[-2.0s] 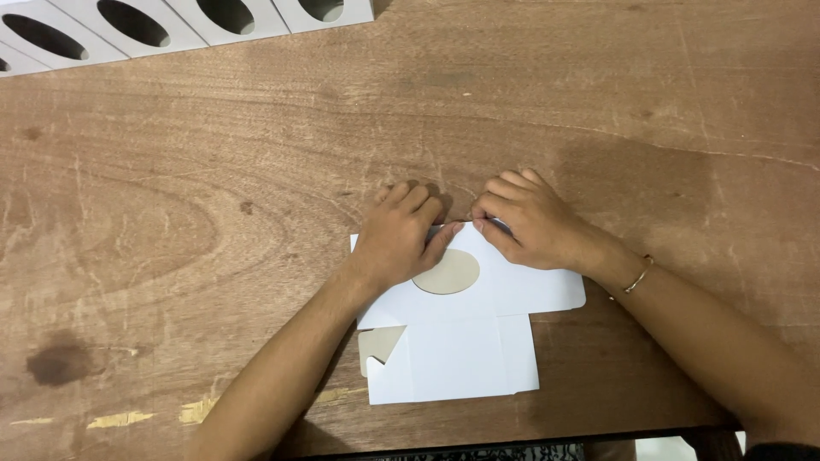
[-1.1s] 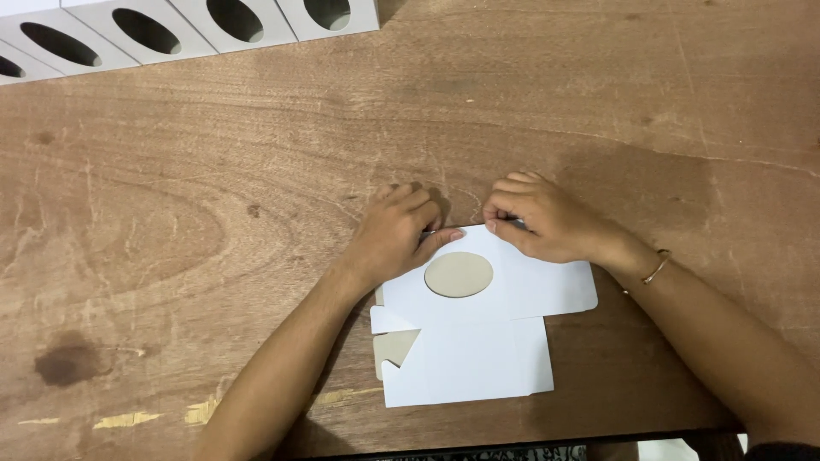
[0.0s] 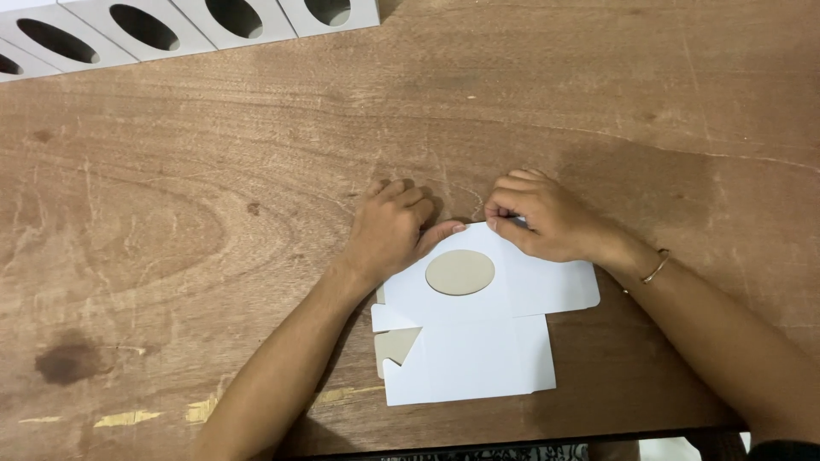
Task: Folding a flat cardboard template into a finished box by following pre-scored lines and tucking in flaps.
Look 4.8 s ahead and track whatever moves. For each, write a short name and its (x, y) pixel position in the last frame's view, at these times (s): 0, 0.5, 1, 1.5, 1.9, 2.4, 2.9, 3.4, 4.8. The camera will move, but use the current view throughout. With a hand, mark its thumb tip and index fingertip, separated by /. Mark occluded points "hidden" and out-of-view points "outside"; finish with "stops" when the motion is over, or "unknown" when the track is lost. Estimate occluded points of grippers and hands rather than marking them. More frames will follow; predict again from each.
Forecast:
white cardboard box template with oval window: (473, 314) (471, 312) (478, 309) (492, 317) (489, 318) (484, 315) (476, 320) (482, 304) (445, 153)
left hand: (464, 227)/(427, 227) (460, 215)/(428, 225) (445, 234)/(416, 230) (462, 245)/(435, 238) (460, 238)/(447, 238) (456, 230)/(443, 234) (459, 232)/(452, 234) (441, 214)/(425, 217) (355, 146)/(362, 138)
right hand: (491, 223)/(497, 225) (490, 222)/(496, 226) (499, 215)/(504, 223) (472, 234)/(480, 235) (476, 233)/(485, 236) (482, 224)/(490, 230) (488, 229)/(498, 233) (501, 213)/(515, 222) (489, 254)/(498, 134)

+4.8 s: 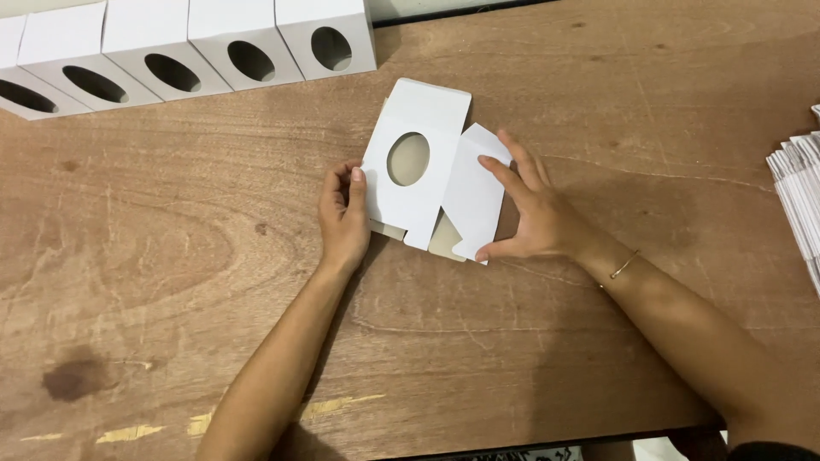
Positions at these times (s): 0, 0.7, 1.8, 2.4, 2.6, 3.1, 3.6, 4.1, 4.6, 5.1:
white cardboard box template with oval window: (436, 175) (461, 174) (473, 168) (473, 178) (460, 178) (460, 184) (482, 195) (480, 157) (461, 163) (463, 148)
left hand: (356, 169)/(362, 163) (411, 194)/(387, 162) (445, 248)/(418, 170) (447, 239)/(423, 181) (421, 227)/(405, 174) (435, 245)/(396, 174) (445, 313)/(403, 209) (470, 292)/(458, 316) (457, 249)/(471, 223) (454, 237)/(483, 226)
right hand: (478, 266)/(481, 158) (489, 189)/(517, 133) (493, 211)/(513, 130) (511, 221)/(522, 133) (484, 237)/(499, 148) (473, 249)/(489, 170) (541, 219)/(522, 156) (551, 187)/(531, 157) (529, 189)/(517, 226) (516, 181)/(499, 204)

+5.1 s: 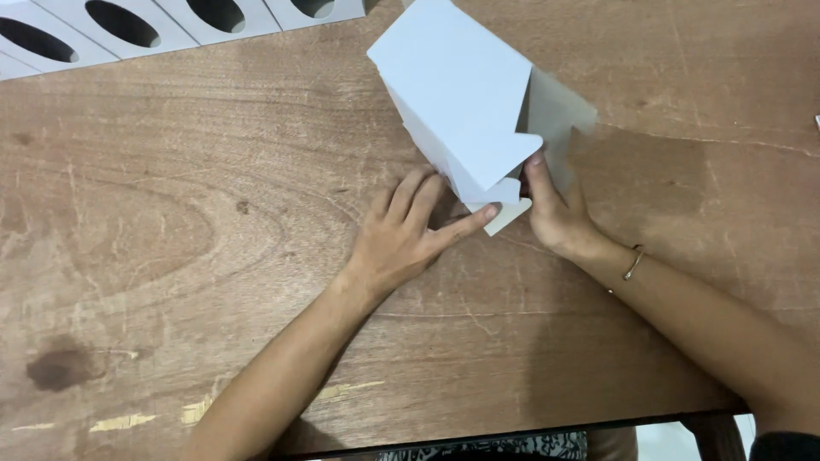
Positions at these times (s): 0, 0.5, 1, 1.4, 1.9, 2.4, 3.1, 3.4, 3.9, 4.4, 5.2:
white cardboard box template with oval window: (471, 113) (481, 115) (459, 127) (458, 128) (460, 128) (455, 127) stops
left hand: (459, 218)/(493, 205) (450, 211)/(463, 167) (444, 215)/(444, 177) (445, 213)/(444, 181) (446, 212)/(442, 190) (447, 211)/(442, 193) stops
right hand: (532, 151)/(510, 177) (541, 162)/(496, 178) (523, 161)/(498, 175) (521, 171)/(498, 178) (506, 167)/(490, 175) (508, 163)/(485, 166) (508, 165)/(490, 125) (508, 162)/(486, 123) (504, 168)/(487, 125) (504, 165)/(477, 132) (497, 169)/(485, 128)

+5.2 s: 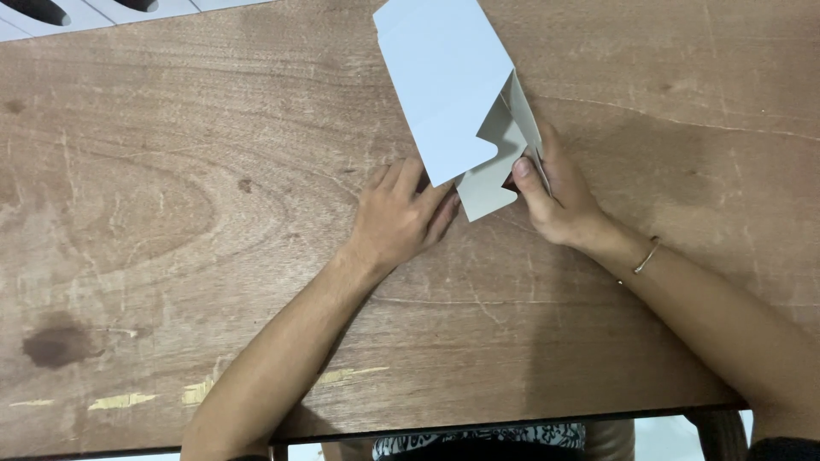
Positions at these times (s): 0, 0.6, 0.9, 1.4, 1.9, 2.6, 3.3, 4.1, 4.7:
white cardboard box template with oval window: (463, 105) (463, 106) (462, 106) (438, 99) (431, 92) (459, 101) (488, 95) (475, 115) (448, 152)
left hand: (458, 195)/(449, 179) (456, 194)/(447, 179) (455, 194)/(444, 182) (446, 177)/(434, 134) (437, 193)/(438, 146) (470, 211)/(472, 161) (456, 200)/(462, 164) (433, 177)/(408, 130) (446, 228)/(392, 175)
right hand: (512, 149)/(499, 105) (516, 149)/(501, 109) (518, 150)/(504, 110) (523, 168)/(510, 112) (516, 175)/(573, 99) (481, 218)/(463, 211) (504, 176)/(495, 154) (500, 193)/(489, 192) (509, 207)/(504, 224)

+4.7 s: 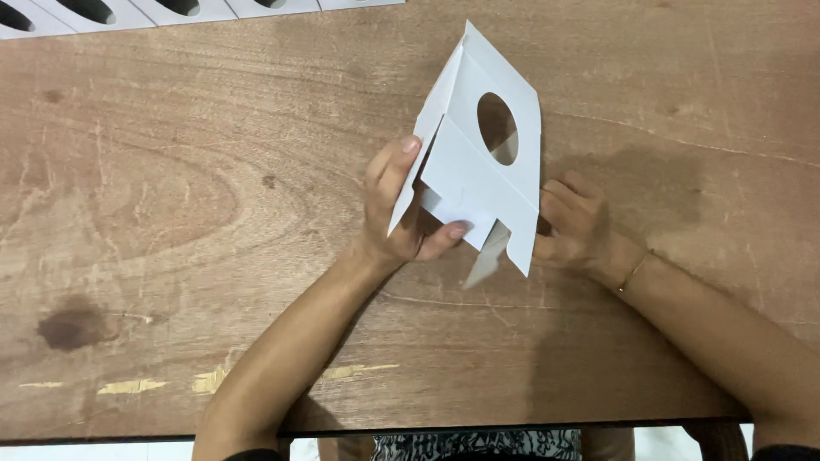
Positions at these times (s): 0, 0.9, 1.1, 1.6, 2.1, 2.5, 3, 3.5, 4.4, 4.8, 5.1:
white cardboard box template with oval window: (471, 156) (451, 152) (443, 143) (493, 145) (462, 113) (458, 121) (463, 115) (475, 91) (508, 87) (517, 93) (456, 123)
left hand: (466, 228)/(423, 172) (472, 185)/(369, 157) (469, 197)/(379, 148) (470, 222)/(461, 145) (465, 225)/(454, 148) (474, 229)/(480, 236) (489, 236)/(511, 192) (485, 229)/(488, 164) (492, 230)/(481, 164) (488, 224)/(493, 175) (475, 195)/(479, 195)
right hand: (524, 213)/(519, 229) (481, 260)/(481, 260) (490, 241)/(476, 240) (488, 247)/(465, 245) (510, 188)/(509, 155) (542, 172)/(538, 151) (541, 160)/(538, 155) (533, 163)/(528, 153) (519, 181)/(526, 142) (532, 176)/(523, 158) (502, 194)/(494, 179)

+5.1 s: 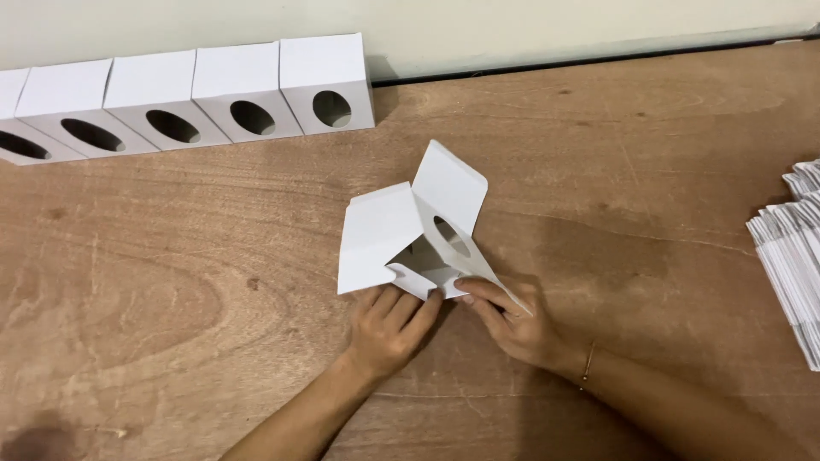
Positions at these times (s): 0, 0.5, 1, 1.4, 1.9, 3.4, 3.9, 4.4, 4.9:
white cardboard box template with oval window: (416, 233) (415, 246) (424, 253) (418, 247) (419, 236) (407, 246) (411, 241) (429, 231) (428, 236)
left hand: (437, 296)/(441, 295) (437, 313)/(437, 319) (452, 324)/(448, 326) (443, 319)/(444, 313) (440, 304)/(440, 306) (443, 307)/(448, 311) (429, 305)/(438, 307) (419, 293)/(415, 300) (421, 296)/(426, 308)
right hand: (462, 292)/(453, 279) (460, 309)/(450, 304) (462, 310)/(458, 309) (463, 304)/(459, 302) (460, 297)/(458, 295) (468, 300)/(462, 304) (474, 289)/(466, 294) (490, 277)/(485, 281) (462, 299)/(454, 292)

